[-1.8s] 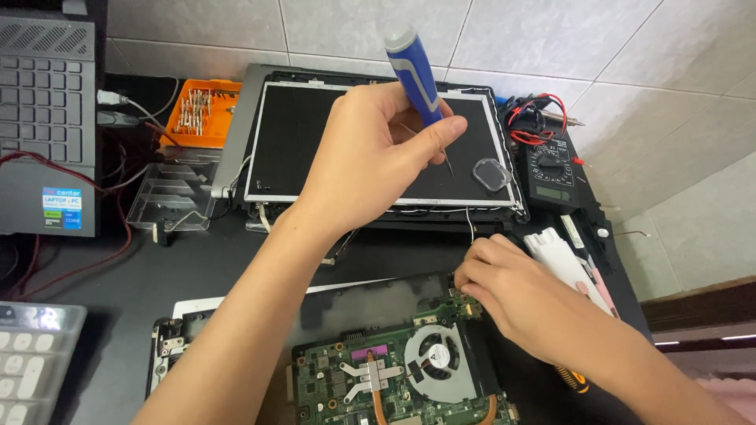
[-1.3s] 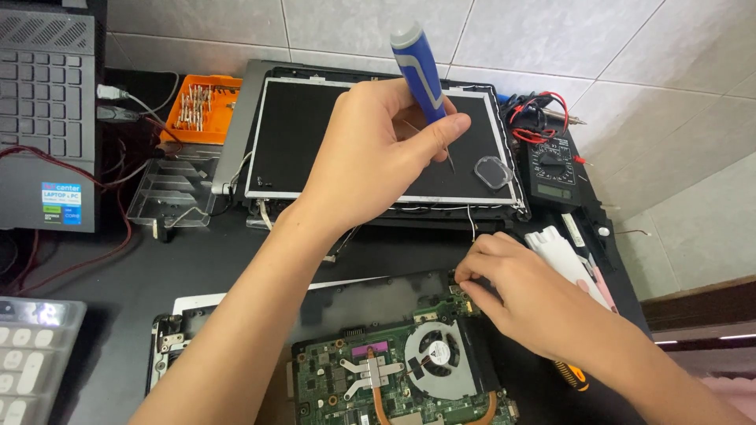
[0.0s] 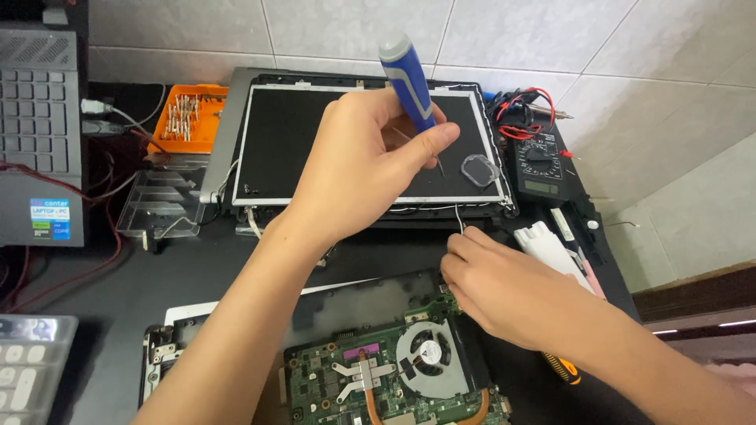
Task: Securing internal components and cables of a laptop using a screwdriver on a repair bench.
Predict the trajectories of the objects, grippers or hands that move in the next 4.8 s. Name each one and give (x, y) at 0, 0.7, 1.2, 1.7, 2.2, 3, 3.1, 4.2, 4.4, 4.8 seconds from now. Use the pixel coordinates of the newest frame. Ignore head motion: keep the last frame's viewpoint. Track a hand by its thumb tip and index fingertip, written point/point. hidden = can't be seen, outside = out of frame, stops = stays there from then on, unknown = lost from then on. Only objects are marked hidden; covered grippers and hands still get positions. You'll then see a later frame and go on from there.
blue and grey screwdriver: (413, 97) (486, 212) (494, 232) (486, 234) (487, 235) (481, 221) (489, 215) (489, 218) (491, 227) (484, 222)
left hand: (451, 131)/(444, 138) (486, 253)/(468, 248) (490, 270)/(470, 269) (480, 270)/(458, 265) (480, 271)/(458, 270) (489, 267)/(461, 260) (500, 271)/(447, 257) (495, 271)/(464, 271) (491, 271)/(471, 275) (492, 273)/(495, 272)
right hand: (453, 284)/(466, 291) (546, 210)/(522, 146) (519, 224)/(485, 195) (510, 225)/(480, 199) (509, 226)/(480, 204) (496, 216)/(474, 213) (479, 225)/(489, 221) (482, 222)/(492, 221) (478, 240)/(473, 209) (464, 234)/(477, 230)

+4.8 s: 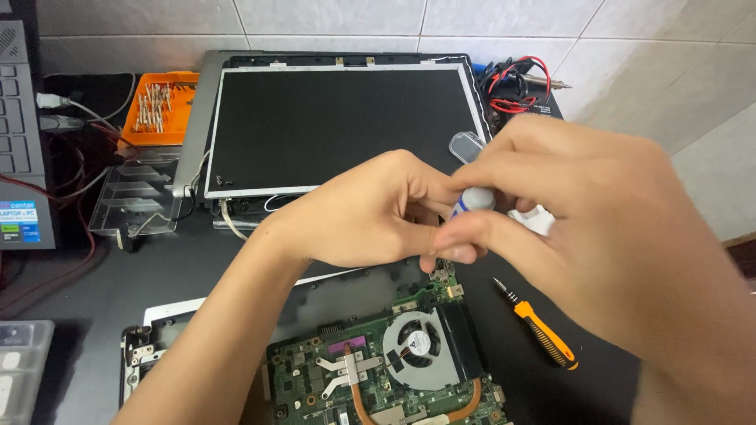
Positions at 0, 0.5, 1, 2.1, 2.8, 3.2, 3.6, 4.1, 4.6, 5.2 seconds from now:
blue and grey screwdriver: (467, 208) (471, 211) (472, 214) (455, 231) (463, 210) (463, 223) (459, 239) (462, 237) (463, 235) (470, 224)
left hand: (476, 263)/(481, 262) (473, 266)/(466, 268) (468, 270)/(471, 271) (455, 271)/(452, 279) (465, 269)/(450, 276) (466, 270)/(466, 267) (460, 282)/(462, 278) (456, 282)/(450, 283) (443, 267)/(448, 285) (468, 280)/(458, 281)
right hand: (443, 222)/(458, 217) (454, 231)/(478, 206) (453, 233)/(490, 219) (477, 223)/(443, 220) (448, 230)/(484, 220) (480, 212)/(459, 217) (488, 233)/(451, 243) (469, 244)/(470, 253) (464, 247)/(452, 255) (462, 243)/(463, 240)

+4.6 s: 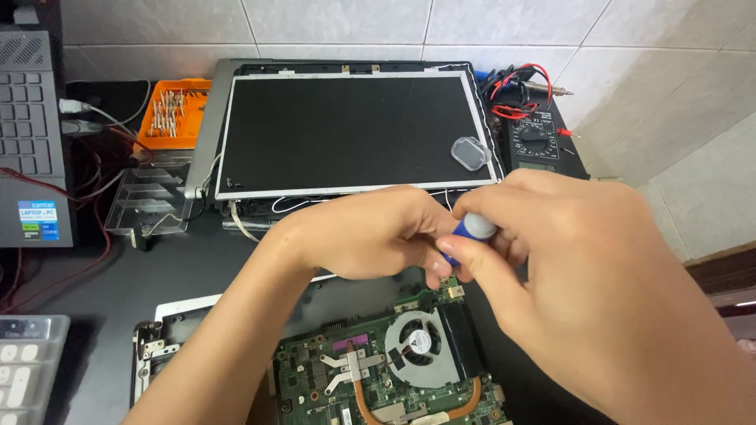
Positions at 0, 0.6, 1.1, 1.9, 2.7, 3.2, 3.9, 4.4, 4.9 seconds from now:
blue and grey screwdriver: (463, 234) (469, 223) (470, 229) (465, 215) (468, 211) (479, 211) (477, 212) (482, 210) (488, 208)
left hand: (444, 265)/(448, 282) (467, 277)/(457, 278) (437, 259)/(445, 280) (473, 271)/(425, 266) (457, 263)/(423, 252) (476, 250)/(457, 256) (472, 251)/(456, 259) (473, 260)/(443, 263) (484, 260)/(444, 258)
right hand: (463, 245)/(452, 252) (461, 240)/(462, 237) (459, 241)/(479, 252) (464, 224)/(452, 222) (435, 222)/(489, 258) (479, 214)/(464, 216) (476, 218)/(489, 239) (443, 231)/(555, 245) (464, 232)/(505, 219)

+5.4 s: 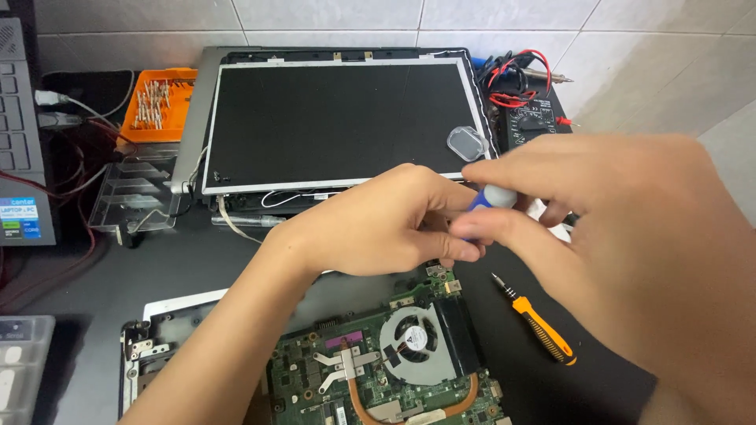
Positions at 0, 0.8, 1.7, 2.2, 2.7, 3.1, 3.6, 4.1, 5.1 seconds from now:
blue and grey screwdriver: (482, 204) (479, 205) (477, 209) (473, 211) (473, 217) (481, 209) (487, 203) (483, 219) (484, 206)
left hand: (477, 256)/(444, 257) (476, 256)/(442, 253) (475, 260)/(445, 258) (475, 260)/(451, 260) (477, 265)/(452, 263) (483, 263)/(424, 250) (498, 262)/(463, 254) (495, 257)/(485, 261) (506, 256)/(424, 245)
right hand: (467, 219)/(470, 198) (462, 213)/(481, 198) (471, 214)/(468, 210) (472, 215)/(476, 208) (483, 216)/(465, 208) (449, 223)/(520, 230) (485, 204)/(479, 208) (511, 210)/(471, 199) (478, 221)/(497, 216)

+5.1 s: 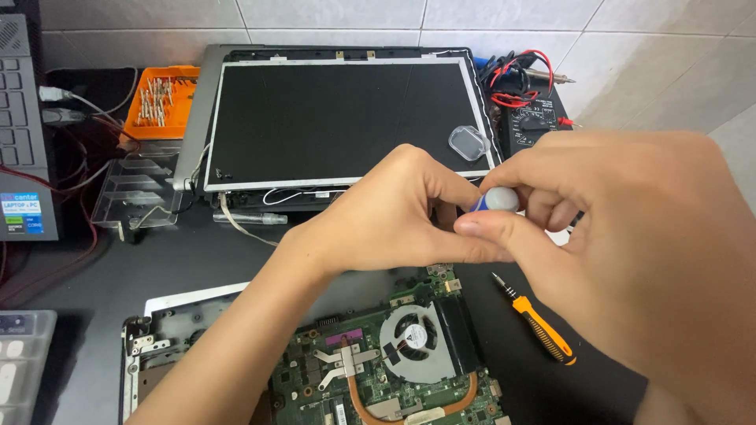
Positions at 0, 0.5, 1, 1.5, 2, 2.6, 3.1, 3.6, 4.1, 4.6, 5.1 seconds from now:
blue and grey screwdriver: (487, 204) (491, 201) (488, 204) (485, 203) (491, 193) (485, 194) (488, 196) (490, 202) (489, 198) (488, 189) (494, 196)
left hand: (508, 255)/(426, 243) (499, 242)/(423, 230) (492, 249)/(422, 237) (482, 248)/(434, 250) (510, 247)/(420, 232) (511, 250)/(441, 248) (506, 251)/(434, 244) (497, 259)/(448, 255) (508, 265)/(432, 245) (505, 231)/(411, 220) (510, 242)/(434, 245)
right hand: (480, 220)/(499, 215) (466, 217)/(508, 222) (455, 216)/(518, 235) (438, 225)/(509, 228) (460, 215)/(508, 218) (488, 197)/(480, 196) (485, 201)/(483, 199) (468, 213)/(486, 214) (468, 216)/(500, 216) (469, 203)/(493, 199) (464, 209)/(490, 207)

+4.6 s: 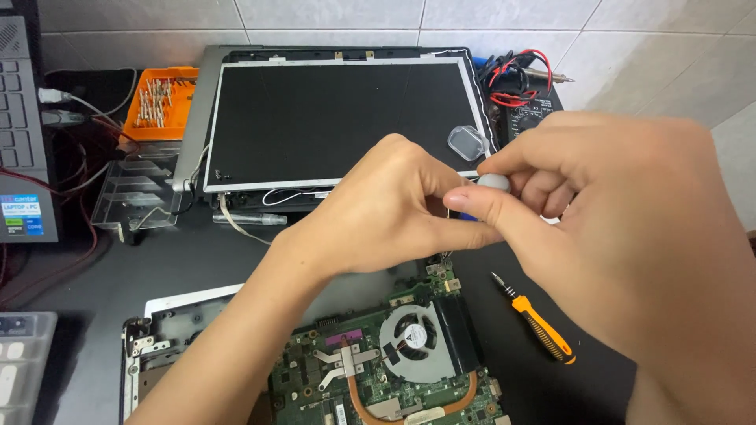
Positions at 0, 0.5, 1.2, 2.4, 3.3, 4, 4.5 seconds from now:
blue and grey screwdriver: (484, 188) (490, 194) (483, 195) (486, 204) (483, 210) (481, 190) (473, 192)
left hand: (501, 230)/(407, 219) (506, 240)/(431, 244) (500, 241)/(408, 222) (490, 245)/(419, 232) (483, 250)/(412, 233) (489, 236)/(421, 231) (482, 233)/(417, 227)
right hand: (465, 201)/(489, 198) (460, 208)/(486, 205) (456, 211)/(485, 211) (450, 214)/(496, 226) (443, 216)/(488, 233) (445, 203)/(495, 213) (443, 203)/(478, 213)

